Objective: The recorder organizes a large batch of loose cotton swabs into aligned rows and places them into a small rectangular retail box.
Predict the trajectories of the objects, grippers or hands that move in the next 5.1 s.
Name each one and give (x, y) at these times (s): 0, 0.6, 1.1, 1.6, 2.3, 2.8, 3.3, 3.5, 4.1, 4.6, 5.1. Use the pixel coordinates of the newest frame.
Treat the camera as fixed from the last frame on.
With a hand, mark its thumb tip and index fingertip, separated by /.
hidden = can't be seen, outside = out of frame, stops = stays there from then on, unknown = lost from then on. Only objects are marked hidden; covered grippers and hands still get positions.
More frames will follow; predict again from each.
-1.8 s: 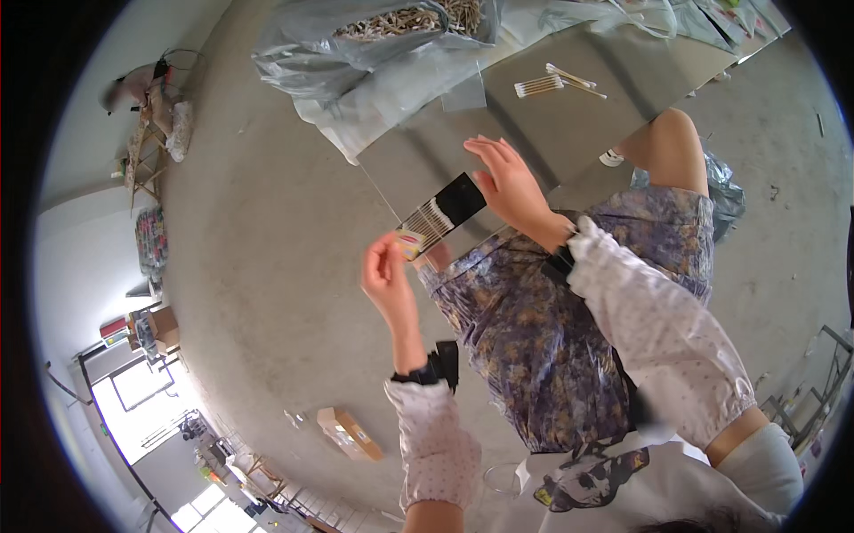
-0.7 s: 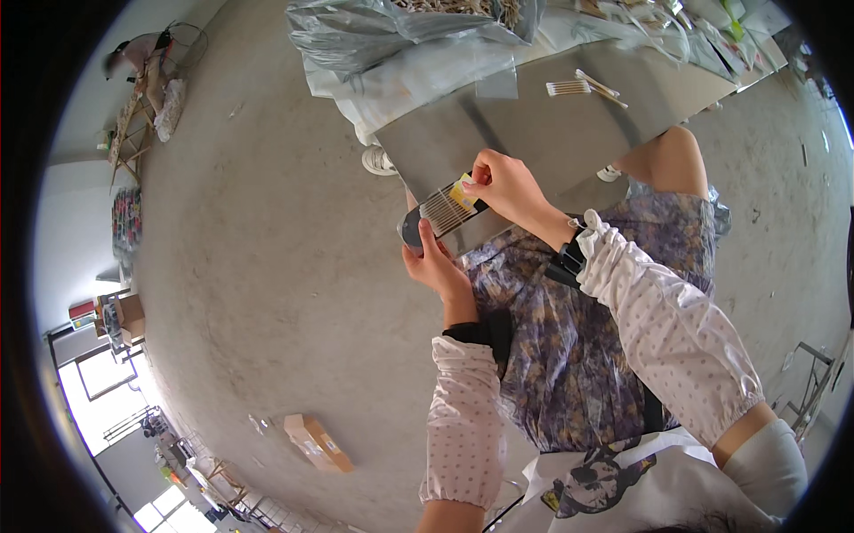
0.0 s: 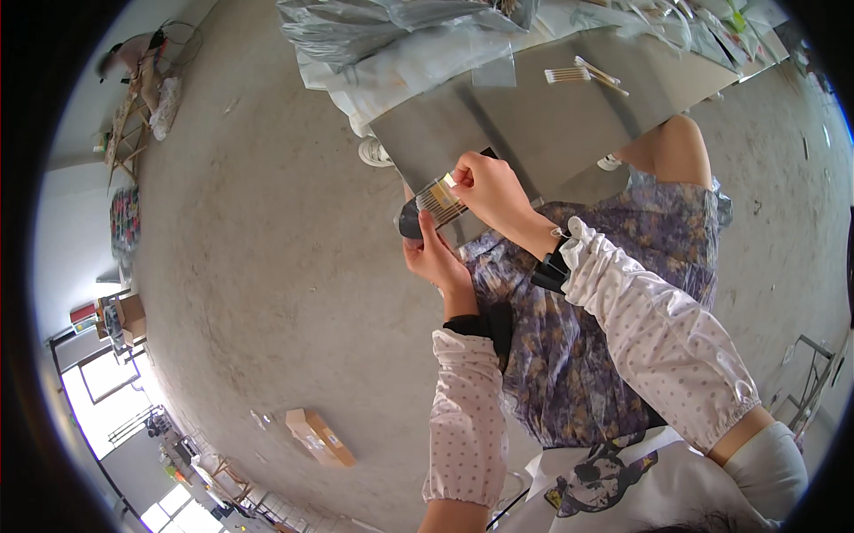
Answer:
yellow paper label: (446, 191) (441, 197) (443, 197) (439, 200) (436, 202) (451, 198) (469, 193) stops
row of cotton swabs: (567, 75) (567, 75) (567, 75) (567, 75) (567, 75) (567, 75) (575, 103) (564, 104) (568, 100) (571, 97) (571, 121)
left hand: (420, 211)/(422, 212) (419, 211)/(422, 213) (419, 212)/(422, 212) (417, 211)/(421, 211) (398, 211)/(411, 212) (497, 151)/(467, 126) (584, 148)/(550, 96) (585, 155)/(541, 105) unknown
right hand: (456, 187)/(463, 183) (448, 192)/(461, 187) (473, 141)/(461, 145) (452, 157)/(442, 149) (445, 162)/(438, 151) (604, 116)/(607, 85) (585, 93)/(580, 78) (563, 103)/(552, 91) (582, 85)/(574, 73) (595, 49)/(574, 55) (573, 57)/(549, 69)

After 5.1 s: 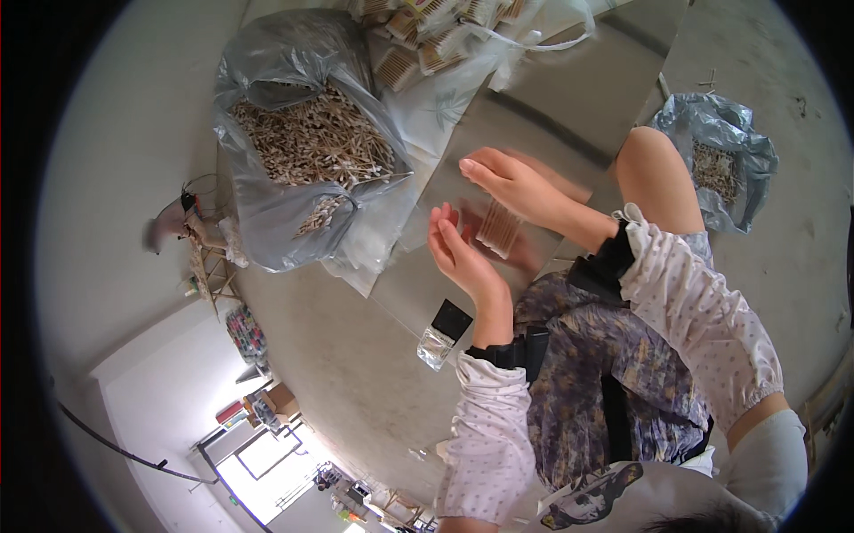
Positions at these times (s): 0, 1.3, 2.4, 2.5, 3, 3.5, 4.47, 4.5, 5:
row of cotton swabs: (500, 228) (501, 226) (501, 226) (501, 226) (501, 226) (501, 226) (475, 201) (478, 200) (494, 221)
loose crisscrossed cotton swabs: hidden (445, 171) (456, 140) (460, 134) (468, 129) (474, 129) (474, 140) (486, 138) (486, 138)
small bunch of cotton swabs: hidden (454, 211) (470, 196) (469, 197) (468, 197) (465, 204) hidden hidden hidden
left hand: (437, 221)/(433, 209) (467, 233)/(460, 223) (464, 215)/(462, 204) (463, 215)/(461, 205) (465, 213)/(460, 205) (450, 216)/(449, 205) (514, 189)/(439, 189) (514, 190)/(438, 189) (516, 223)/(456, 202)
right hand: (462, 167)/(462, 174) (467, 172)/(472, 169) (492, 173)/(473, 158) (495, 162)/(480, 145) (503, 149)/(490, 136) (504, 149)/(491, 134) (521, 165)/(499, 154) (524, 171)/(501, 160) (514, 180)/(500, 164)

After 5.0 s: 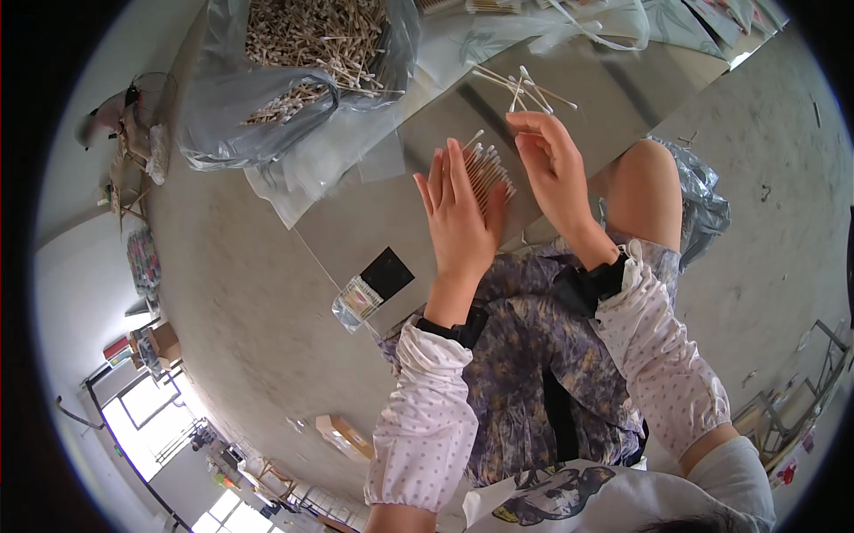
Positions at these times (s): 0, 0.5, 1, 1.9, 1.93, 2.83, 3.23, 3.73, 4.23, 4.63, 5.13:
row of cotton swabs: (484, 173) (483, 190) (483, 187) (485, 191) (483, 187) stops
single cotton swab: hidden hidden hidden hidden hidden hidden (457, 157) (470, 146) (526, 107) (569, 171) (617, 263)
left hand: (503, 185)/(449, 141) (417, 224)/(397, 200) (427, 198)/(412, 175) (514, 226)/(439, 184) (510, 224)/(433, 182) (447, 167)/(440, 163) (442, 158)/(436, 157) (451, 150)/(447, 129) (428, 148)/(437, 139) (447, 167)/(452, 158) (461, 176)/(454, 173)
right hand: (518, 141)/(511, 120) (507, 121)/(486, 108) (508, 124)/(477, 115) (589, 94)/(534, 87) (586, 93)/(532, 86) (597, 86)/(545, 79) (549, 100)/(521, 98) (484, 138)/(479, 141) (547, 101)/(531, 97) (748, 205)/(737, 187) (646, 255)/(629, 252)

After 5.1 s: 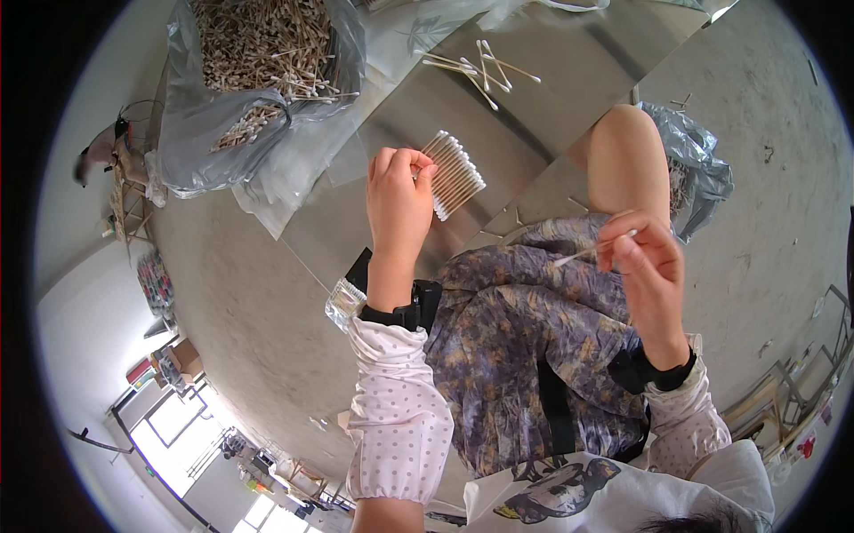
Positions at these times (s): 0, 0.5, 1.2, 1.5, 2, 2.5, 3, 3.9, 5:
row of cotton swabs: (451, 175) (453, 174) (448, 172) (448, 174) (457, 191) (450, 176) (436, 177) (419, 206) (424, 189)
single cotton swab: (594, 248) (569, 261) (618, 273) hidden hidden hidden hidden hidden hidden
left hand: (431, 168)/(424, 166) (427, 164)/(421, 164) (465, 233)/(467, 206) (407, 184)/(409, 134) (447, 218)/(375, 198) (483, 195)/(388, 152) (369, 194)/(373, 158) (338, 240)/(342, 197) (476, 198)/(391, 169)
right hand: (627, 237)/(608, 234) (591, 251)/(574, 252) (631, 259)/(626, 256) (722, 200)/(726, 185) (504, 171)/(504, 124) (489, 134)/(482, 106) (461, 115)/(436, 106) (450, 129)/(420, 128) (620, 158)/(629, 129)

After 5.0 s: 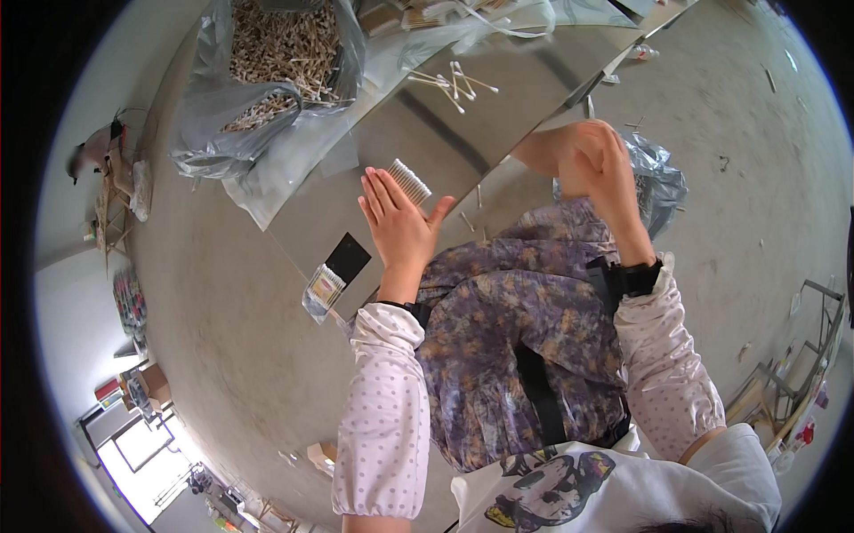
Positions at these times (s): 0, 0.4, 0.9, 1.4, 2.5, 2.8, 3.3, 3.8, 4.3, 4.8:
right hand: (573, 154)/(578, 129) (564, 158)/(577, 122) (568, 150)/(579, 127) (462, 163)/(445, 164) (453, 171)/(439, 179) (452, 171)/(436, 178) (452, 172)/(432, 176) (448, 171)/(426, 171) (447, 167)/(426, 166) (441, 166)/(420, 165)

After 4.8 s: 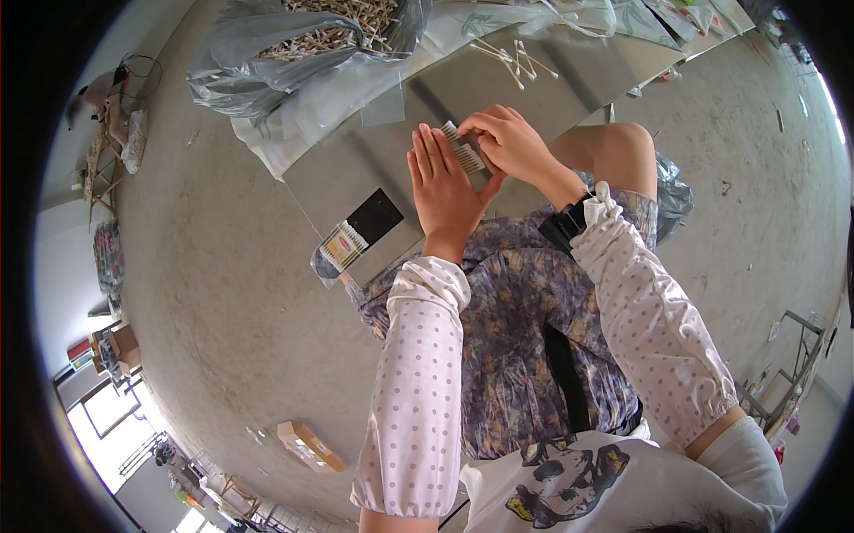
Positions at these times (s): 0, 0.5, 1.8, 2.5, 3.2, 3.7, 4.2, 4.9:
right hand: (485, 137)/(464, 133) (484, 137)/(462, 131) (477, 148)/(476, 145) (568, 129)/(564, 124) (670, 155)/(669, 141) (490, 116)/(480, 105) (474, 144)/(460, 137) (488, 114)/(467, 110)

